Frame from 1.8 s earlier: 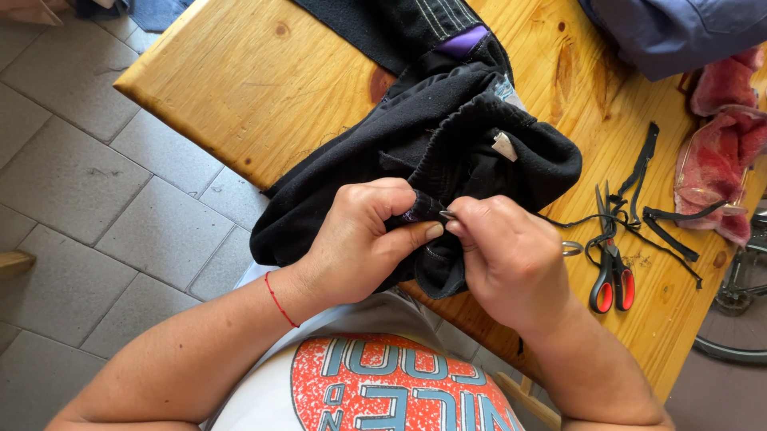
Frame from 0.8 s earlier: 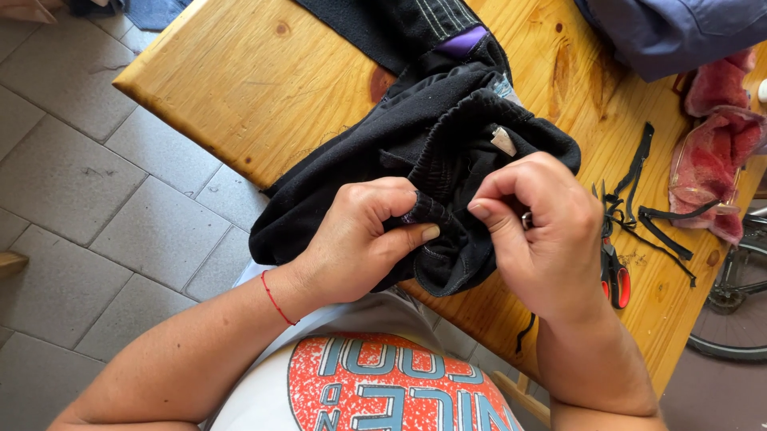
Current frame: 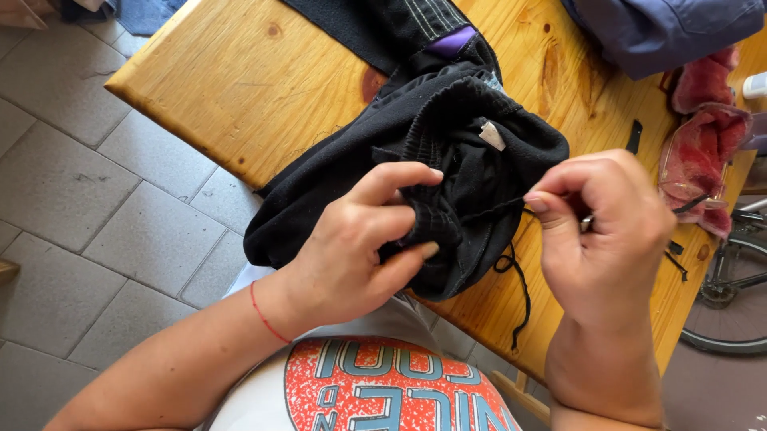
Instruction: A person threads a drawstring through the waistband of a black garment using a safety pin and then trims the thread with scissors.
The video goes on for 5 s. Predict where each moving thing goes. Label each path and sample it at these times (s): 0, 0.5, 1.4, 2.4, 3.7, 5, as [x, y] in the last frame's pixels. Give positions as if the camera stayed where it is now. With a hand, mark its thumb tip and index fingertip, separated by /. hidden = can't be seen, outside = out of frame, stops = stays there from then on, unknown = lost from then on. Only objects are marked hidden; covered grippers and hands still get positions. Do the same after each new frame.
small silver metal scissors: [587, 223] [547, 176] [532, 139] [534, 150] [549, 226] [599, 217]
left hand: [429, 243]/[392, 253] [412, 232]/[443, 212] [450, 269]/[387, 261] [454, 216]/[414, 227] [454, 220]/[401, 221] [455, 223]/[414, 228]
right hand: [536, 176]/[546, 198] [494, 158]/[451, 117] [499, 101]/[537, 151] [472, 130]/[473, 145] [495, 196]/[498, 208] [569, 167]/[567, 182]

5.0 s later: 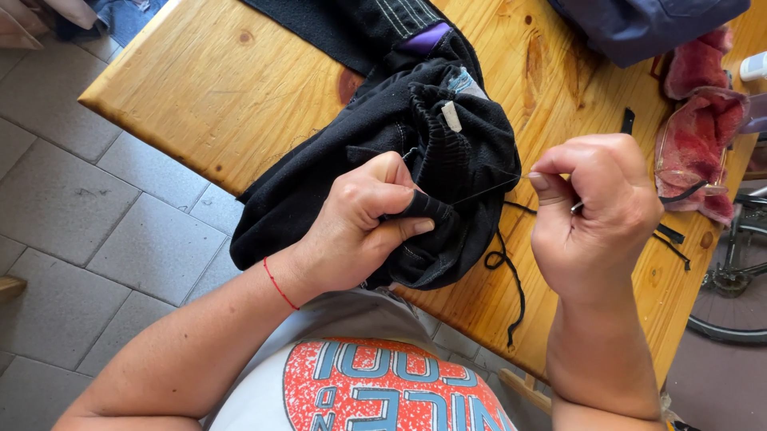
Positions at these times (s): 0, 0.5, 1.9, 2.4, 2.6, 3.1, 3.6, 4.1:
black garment with purple patch: [383, 144] [387, 146] [380, 142] [375, 162] [386, 169] [385, 160] [382, 155] [376, 143]
small silver metal scissors: [576, 207] hidden hidden hidden hidden [577, 68] [571, 78] [501, 91]
left hand: [433, 220]/[391, 226] [427, 238]/[396, 248] [418, 243]/[385, 251] [356, 264]/[334, 265] [378, 228]/[354, 153] [408, 204]/[378, 233] [431, 236]/[410, 254] [429, 212]/[397, 236]
right hand: [545, 157]/[543, 173] [736, 144]/[722, 149] [696, 115]/[714, 80] [427, 125]/[418, 113] [433, 127]/[436, 115] [519, 24]/[544, 69] [495, 57]/[524, 87] [405, 86]/[446, 101]

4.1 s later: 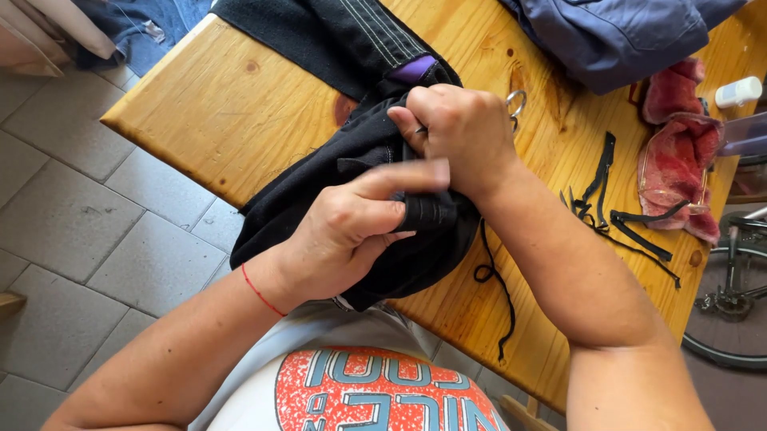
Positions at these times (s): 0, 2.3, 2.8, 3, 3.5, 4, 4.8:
black garment with purple patch: [366, 162] [373, 157] [381, 158] [385, 157] [397, 176] [388, 174] [388, 180]
small silver metal scissors: [479, 116] hidden hidden hidden [704, 165] [651, 141] [560, 99]
left hand: [410, 221]/[382, 244] [378, 208]/[420, 219] [367, 218]/[416, 211] [371, 215]/[415, 214] [466, 187]/[427, 144] [408, 186]/[406, 199] [404, 270]/[410, 282]

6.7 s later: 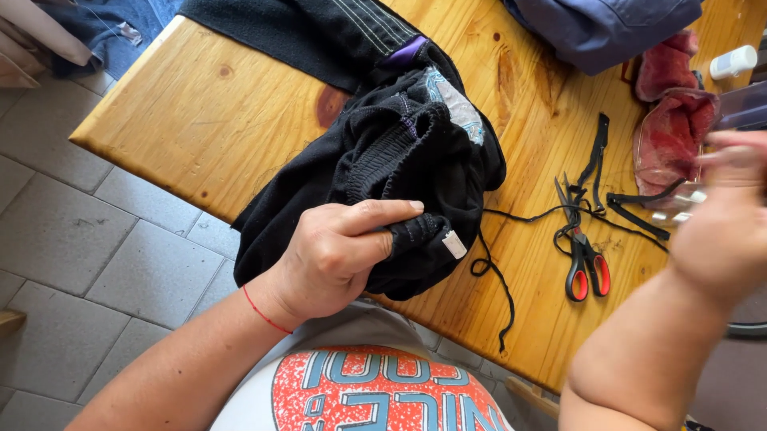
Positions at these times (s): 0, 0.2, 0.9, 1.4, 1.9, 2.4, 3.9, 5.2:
small silver metal scissors: [690, 201] [663, 206] [529, 228] hidden hidden hidden hidden [484, 249]
left hand: [377, 233]/[392, 251] [376, 214]/[384, 221] [373, 205]/[389, 190] [378, 239]/[366, 254] [389, 232]/[356, 250] [397, 246]/[398, 253] [392, 252]/[396, 245] [407, 235]/[374, 246]
right hand: [740, 143]/[719, 141] [765, 166]/[745, 177] [444, 238]/[450, 188] [436, 210]/[454, 215] [429, 186]/[446, 206] [408, 160]/[424, 173] [416, 158]/[431, 169] [418, 230]/[412, 219]

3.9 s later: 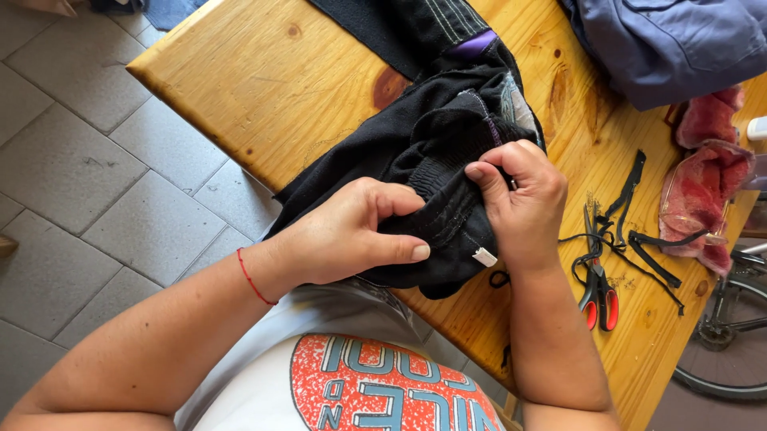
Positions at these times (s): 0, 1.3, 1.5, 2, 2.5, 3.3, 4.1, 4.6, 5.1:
small silver metal scissors: hidden [526, 261] [509, 245] [541, 265] [526, 254] [545, 249] [523, 236] [542, 237] [516, 252]
left hand: [427, 247]/[431, 241] [444, 232]/[409, 238] [445, 232]/[399, 232] [437, 233]/[427, 235] [442, 240]/[439, 237] [438, 239]/[436, 236] [436, 238]/[434, 234] [452, 228]/[404, 229] [439, 223]/[438, 235]
right hand: [468, 157]/[477, 171] [460, 229]/[457, 217] [472, 220]/[458, 221] [470, 218]/[471, 223] [475, 213]/[471, 218] [493, 206]/[491, 215] [471, 212]/[469, 222] [529, 236]/[542, 178] [490, 230]/[479, 215]

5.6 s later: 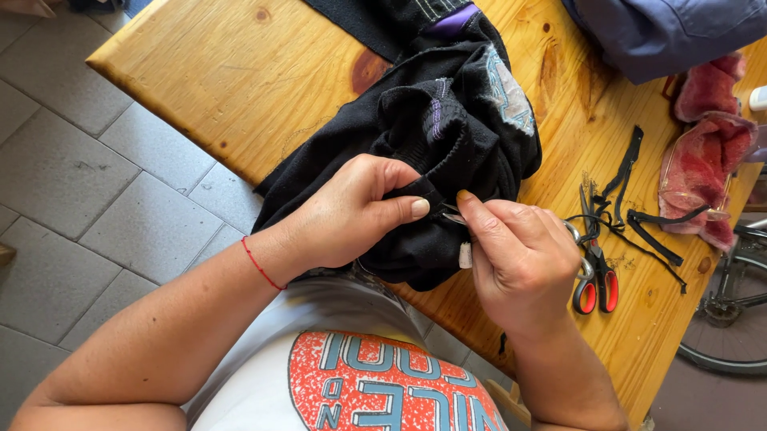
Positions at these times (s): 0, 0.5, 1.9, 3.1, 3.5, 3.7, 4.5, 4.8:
small silver metal scissors: [509, 235] [503, 232] [497, 221] [521, 244] [522, 244] [521, 244] [512, 236] [497, 229]
right hand: [483, 214]/[467, 195] [468, 218]/[456, 201] [471, 205]/[468, 207] [453, 218]/[467, 225] [452, 216]/[466, 222] [452, 216]/[467, 224] [448, 218]/[459, 221] [449, 218]/[456, 217]

